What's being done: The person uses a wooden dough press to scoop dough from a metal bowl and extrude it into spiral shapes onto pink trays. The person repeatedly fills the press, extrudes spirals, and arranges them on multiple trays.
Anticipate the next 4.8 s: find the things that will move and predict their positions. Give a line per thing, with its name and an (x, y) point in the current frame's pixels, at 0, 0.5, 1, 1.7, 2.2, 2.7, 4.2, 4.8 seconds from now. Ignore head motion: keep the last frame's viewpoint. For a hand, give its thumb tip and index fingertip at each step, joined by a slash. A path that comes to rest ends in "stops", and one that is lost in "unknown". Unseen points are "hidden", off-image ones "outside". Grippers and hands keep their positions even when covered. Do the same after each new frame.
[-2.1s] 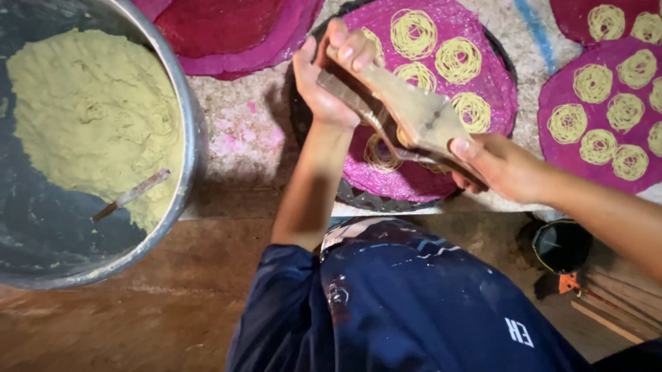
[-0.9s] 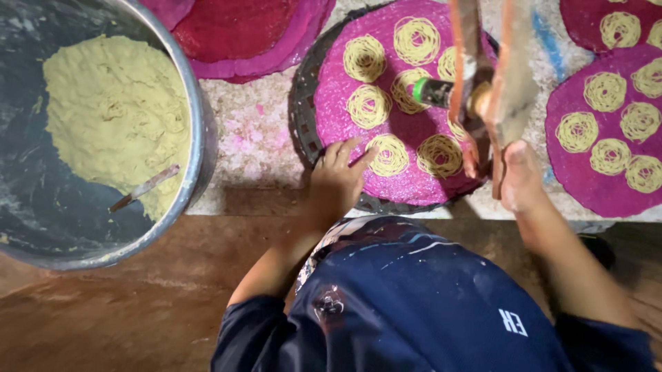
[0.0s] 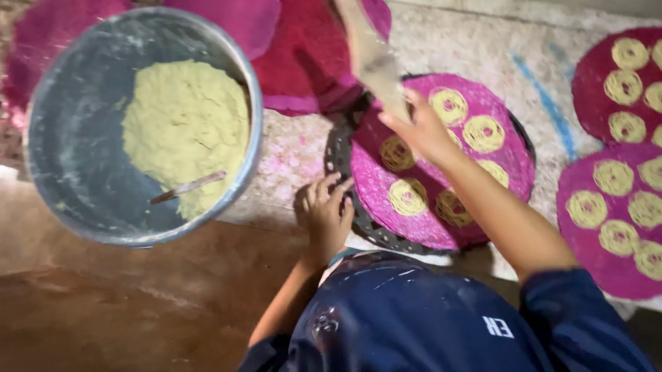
wooden dough press: (370, 57) (304, 68) (304, 68) (304, 68) (304, 68) (304, 68) (320, 62) (455, 161)
round pink mesh mat: (443, 162) (443, 162) (469, 162) (511, 168) outside outside (644, 196) (644, 196)
left hand: (349, 200)/(352, 179) (361, 189)/(363, 172) (380, 157)/(384, 132) (380, 136)/(396, 126) (596, 160)/(618, 143) (603, 172)/(622, 162) (321, 197)/(317, 181) (357, 89)/(406, 84)
right hand: (385, 119)/(396, 93) (358, 103)/(364, 73) (533, 175)/(545, 168) (550, 161)/(552, 159) outside outside (319, 104)/(347, 60) (495, 179)/(477, 212)

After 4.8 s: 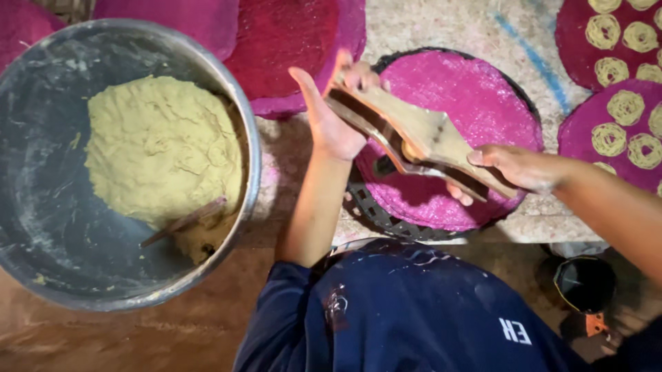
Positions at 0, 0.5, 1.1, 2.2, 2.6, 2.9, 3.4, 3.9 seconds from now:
wooden dough press: (419, 139) (414, 130) (424, 114) (422, 92) (428, 112) (407, 94) (402, 95) (408, 90)
left hand: (292, 74)/(348, 59) (317, 85)/(344, 94) (315, 71)/(343, 80) (384, 149)/(383, 115) (350, 74)/(361, 56) (327, 46)/(342, 63) (323, 44)/(332, 61) (328, 38)/(336, 54)
right hand: (465, 150)/(452, 187) (451, 136)/(458, 170) (461, 118)/(471, 151) (462, 100)/(461, 124) (464, 108)/(465, 145) (445, 97)/(450, 126) (442, 89)/(451, 123) (447, 79)/(459, 113)

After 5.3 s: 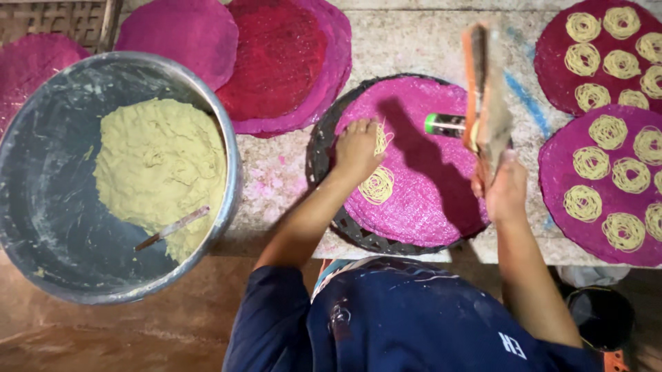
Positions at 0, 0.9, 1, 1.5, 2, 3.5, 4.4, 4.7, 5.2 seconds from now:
wooden dough press: (484, 119) (390, 200) (346, 256) (372, 328) (176, 253) outside (5, 259) (5, 251) (74, 227)
long narrow spatula: (172, 228) (172, 228) (172, 228) (172, 228) hidden (198, 237) (189, 241) (197, 203) (126, 219)
scoop of yellow dough: hidden hidden hidden hidden hidden (186, 251) (171, 255) (154, 221) (81, 218)
left hand: (379, 149)/(372, 120) (349, 228)/(343, 180) (367, 249)/(364, 210) (338, 314)/(347, 299) (129, 309)/(177, 264) (35, 250)/outside (35, 249)/outside (46, 244)/outside (117, 234)/(73, 204)
right hand: (515, 148)/(480, 166) (437, 240)/(438, 215) (413, 281)/(421, 242) (419, 358)/(423, 325) (205, 167)/(197, 186) (204, 234)/(193, 237) (209, 243)/(196, 240) (208, 211)/(207, 201) (131, 225)/(132, 217)

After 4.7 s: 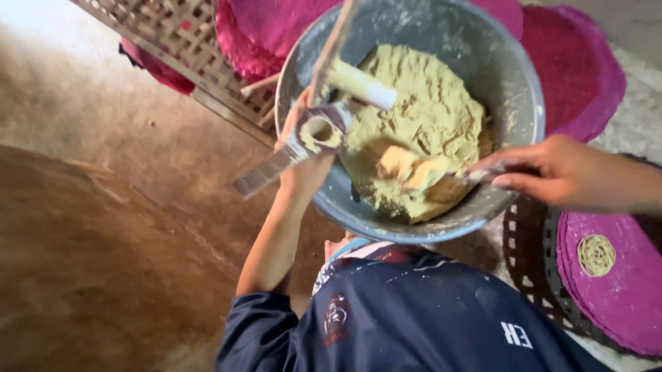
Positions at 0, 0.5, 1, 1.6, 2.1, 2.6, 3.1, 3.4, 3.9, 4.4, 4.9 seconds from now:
wooden dough press: (321, 122) (365, 135) (356, 138) (358, 133) (353, 129) (327, 73) (341, 80) (376, 123) (368, 127) (361, 121) (341, 72)
long narrow spatula: (465, 176) (426, 154) (462, 118) (431, 145) (439, 137) (385, 149) (409, 139) (450, 128) (449, 138) (448, 138) (386, 128)
scoop of yellow dough: (412, 168) (392, 133) (376, 128) (376, 126) (375, 117) (338, 92) (364, 109) (397, 130) (385, 132) (380, 125) (358, 95)
left hand: (345, 135)/(323, 95) (385, 161)/(387, 118) (382, 157)/(378, 115) (372, 153)/(376, 110) (364, 137)/(361, 86) (346, 93)/(335, 55) (354, 100)/(342, 50) (389, 148)/(391, 97) (391, 152)/(389, 116) (375, 142)/(379, 91) (355, 93)/(344, 55)
right hand: (491, 188)/(471, 179) (432, 161)/(428, 155) (457, 128)/(445, 127) (412, 155)/(413, 148) (433, 148)/(432, 141) (405, 164)/(390, 132) (424, 149)/(410, 128) (436, 140)/(433, 136) (436, 155)/(437, 147) (438, 144)/(437, 131) (399, 143)/(392, 114)

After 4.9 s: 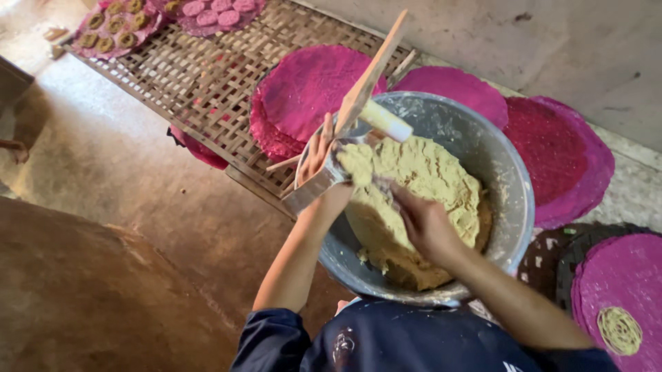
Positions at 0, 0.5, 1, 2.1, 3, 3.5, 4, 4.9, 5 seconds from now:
wooden dough press: (341, 145) (345, 131) (461, 212) outside (642, 331) (632, 296) (609, 281) (634, 276) (633, 279)
long narrow spatula: (385, 188) (385, 200) hidden (398, 215) stops
left hand: (354, 161)/(344, 131) (348, 156)/(334, 120) (413, 255)/(429, 233) (607, 318)/(631, 273) (553, 234)/(589, 225) (546, 224)/(561, 214) (529, 206)/(546, 209) (549, 200)/(572, 199) (547, 198)/(579, 207)
right hand: (395, 203)/(388, 178) (396, 212)/(388, 189) (504, 211)/(520, 150) outside outside outside outside/(641, 355) outside outside/(657, 343)

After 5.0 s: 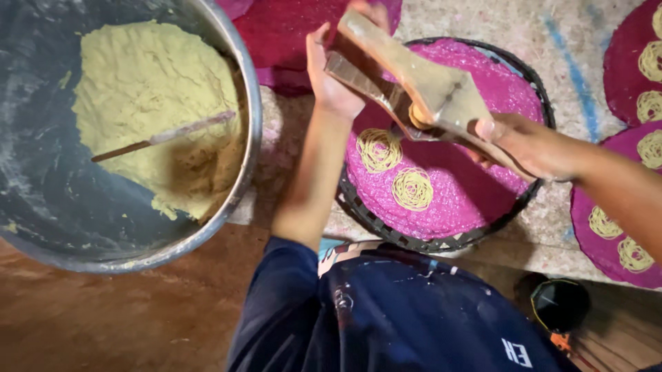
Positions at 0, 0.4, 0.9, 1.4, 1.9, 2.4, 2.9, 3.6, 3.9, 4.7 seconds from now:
wooden dough press: (434, 101) (435, 91) (519, 100) (459, 127) (418, 119) (403, 112) (405, 112) (406, 94) (427, 85) (414, 74)
round black perforated tray: (446, 145) (446, 145) (437, 143) (444, 131) stops
left hand: (326, 29)/(366, 28) (355, 131)/(363, 103) (342, 140)/(338, 115) (340, 127)/(343, 89) (310, 65)/(334, 66) (298, 59)/(320, 62) (295, 48)/(320, 52) (362, 107)/(382, 96) (359, 153)/(357, 119) (302, 2)/(332, 23)
right hand: (482, 128)/(468, 152) (476, 126)/(462, 143) (578, 155)/(498, 131) (516, 165)/(472, 178) (463, 134)/(462, 167) (440, 127)/(450, 156) (445, 122)/(451, 155) (451, 114)/(456, 132) (473, 109)/(466, 129) (456, 80)/(458, 105)

